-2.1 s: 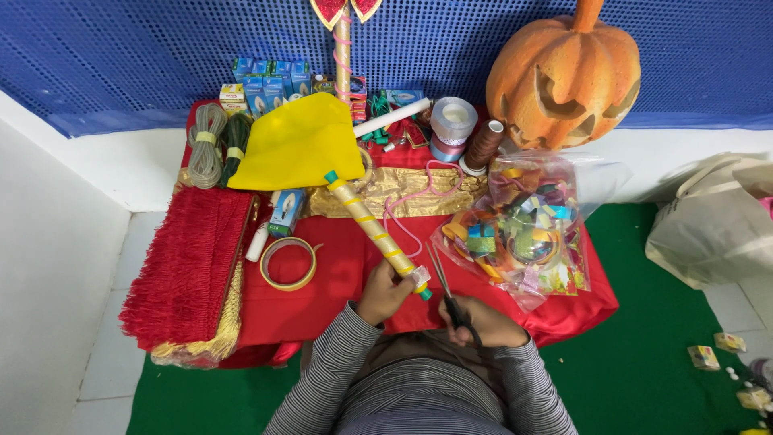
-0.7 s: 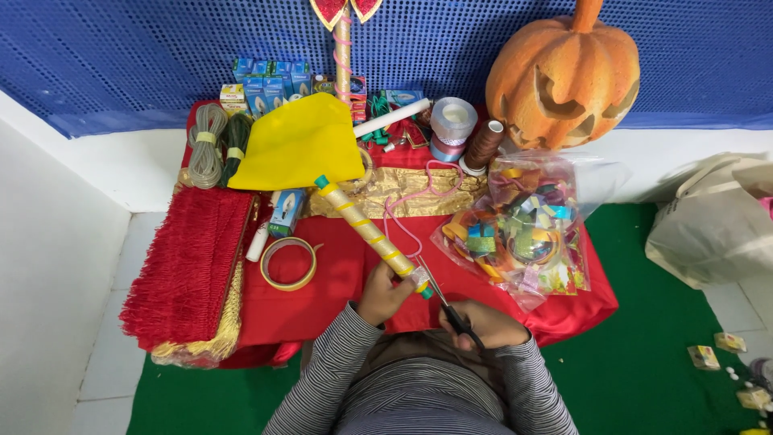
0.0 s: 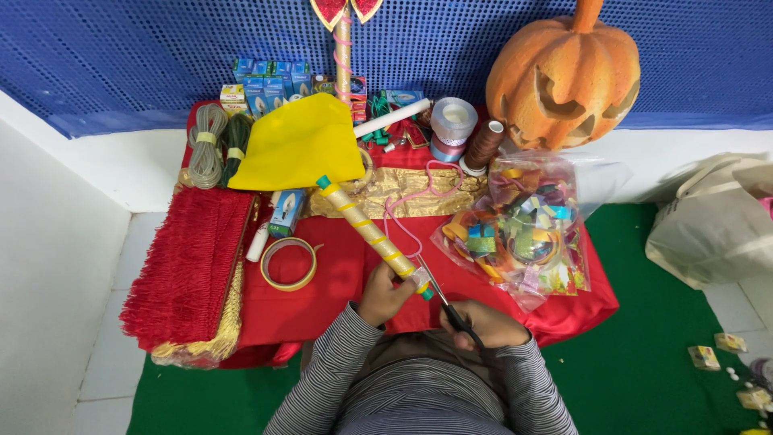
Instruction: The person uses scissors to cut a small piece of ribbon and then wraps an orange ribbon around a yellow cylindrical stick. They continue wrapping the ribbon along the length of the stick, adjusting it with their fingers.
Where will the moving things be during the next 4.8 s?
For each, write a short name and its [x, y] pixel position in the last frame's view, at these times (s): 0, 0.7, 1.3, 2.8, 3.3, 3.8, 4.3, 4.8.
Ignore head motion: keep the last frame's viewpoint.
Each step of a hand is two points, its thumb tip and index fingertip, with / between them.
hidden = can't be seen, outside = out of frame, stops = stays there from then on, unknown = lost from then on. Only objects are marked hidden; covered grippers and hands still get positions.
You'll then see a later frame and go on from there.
gold stick wrapped in yellow ribbon: [376, 238] [374, 238] [375, 238] [375, 238] [377, 239] [367, 244] [351, 242] [354, 259]
black-handled scissors: [444, 304] [446, 305] [445, 304] [448, 298] [450, 294] [482, 272] [452, 267] [443, 270]
left hand: [410, 283]/[405, 267] [410, 283]/[406, 265] [411, 284]/[407, 267] [411, 284]/[407, 268] [408, 288]/[407, 272] [410, 282]/[410, 268] [398, 269]/[396, 259] [415, 281]/[411, 265]
right hand: [457, 341]/[450, 331] [457, 345]/[449, 331] [451, 340]/[452, 330] [451, 337]/[449, 331] [451, 333]/[443, 324] [452, 301]/[472, 264] [468, 297]/[478, 269] [465, 302]/[461, 278]

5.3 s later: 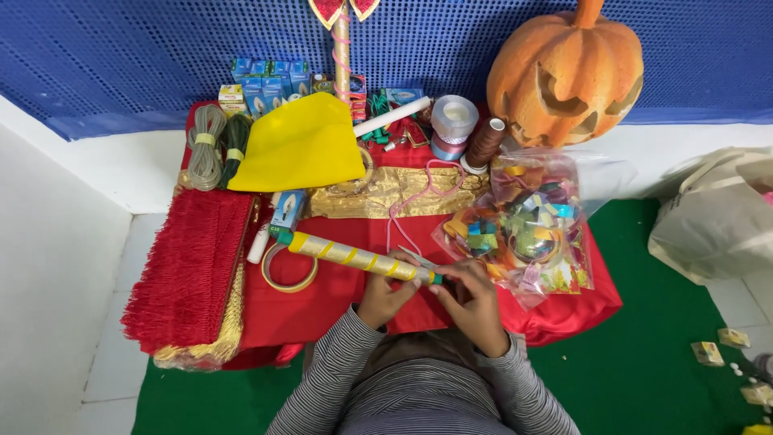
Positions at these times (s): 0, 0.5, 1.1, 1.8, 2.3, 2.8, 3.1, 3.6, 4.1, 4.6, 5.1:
right hand: [431, 287]/[436, 269] [430, 278]/[432, 276] [437, 270]/[437, 272] [428, 275]/[426, 260] [428, 275]/[428, 260] [429, 276]/[430, 262] [426, 281]/[427, 266] [492, 250]/[494, 247] [557, 231]/[567, 225] [540, 215]/[543, 201] [544, 207]/[544, 196]

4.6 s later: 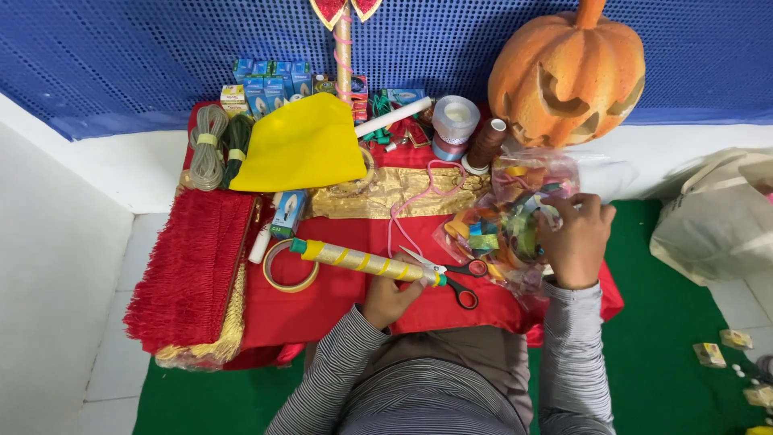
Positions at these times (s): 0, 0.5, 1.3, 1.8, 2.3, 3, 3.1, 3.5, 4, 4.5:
right hand: [544, 215]/[547, 201] [548, 207]/[547, 196] [546, 199]/[540, 198] [576, 193]/[566, 190] [451, 284]/[449, 283] [446, 277]/[449, 280] [447, 276]/[448, 280] [441, 276]/[443, 280] [440, 272]/[442, 279] [449, 269]/[449, 277]

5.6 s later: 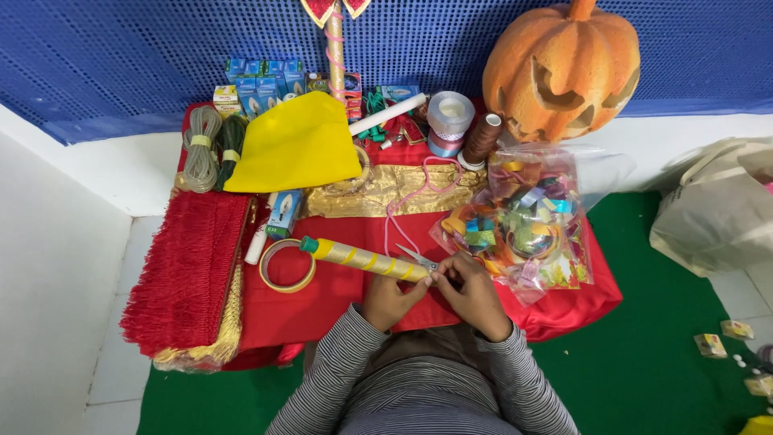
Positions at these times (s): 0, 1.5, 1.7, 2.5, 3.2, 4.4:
gold stick wrapped in yellow ribbon: [374, 262] [359, 260] [359, 259] [357, 259] [356, 255] [364, 263]
left hand: [428, 282]/[424, 269] [422, 268]/[418, 264] [418, 268]/[416, 265] [417, 270]/[414, 261] [401, 260]/[403, 261] [418, 276]/[425, 263]
right hand: [434, 276]/[439, 275] [421, 271]/[420, 262] [428, 266]/[418, 262] [422, 269]/[414, 262] [430, 275]/[426, 267] [450, 267]/[428, 261]

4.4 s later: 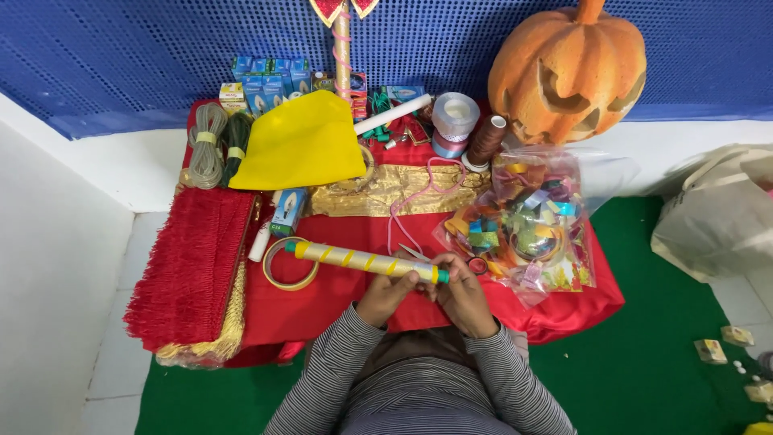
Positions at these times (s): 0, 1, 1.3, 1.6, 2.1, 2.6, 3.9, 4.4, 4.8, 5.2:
gold stick wrapped in yellow ribbon: [367, 262] [401, 263] [412, 269] [420, 271] [437, 264] [433, 265] [413, 276] [413, 277] stops
left hand: [421, 276]/[429, 263] [442, 303]/[434, 292] [447, 314]/[440, 283] [451, 317]/[439, 296] [435, 290]/[430, 305] [415, 272]/[421, 298] [417, 270]/[420, 263] [423, 272]/[424, 267] [425, 278]/[424, 272] [430, 281]/[428, 273]
right hand: [454, 268]/[431, 262] [436, 283]/[428, 264] [431, 287]/[425, 271] [428, 292]/[427, 274] [443, 276]/[441, 265] [439, 277]/[433, 268] [431, 274]/[416, 271] [640, 201]/[637, 205] [620, 144]/[630, 136] [627, 155]/[626, 173]

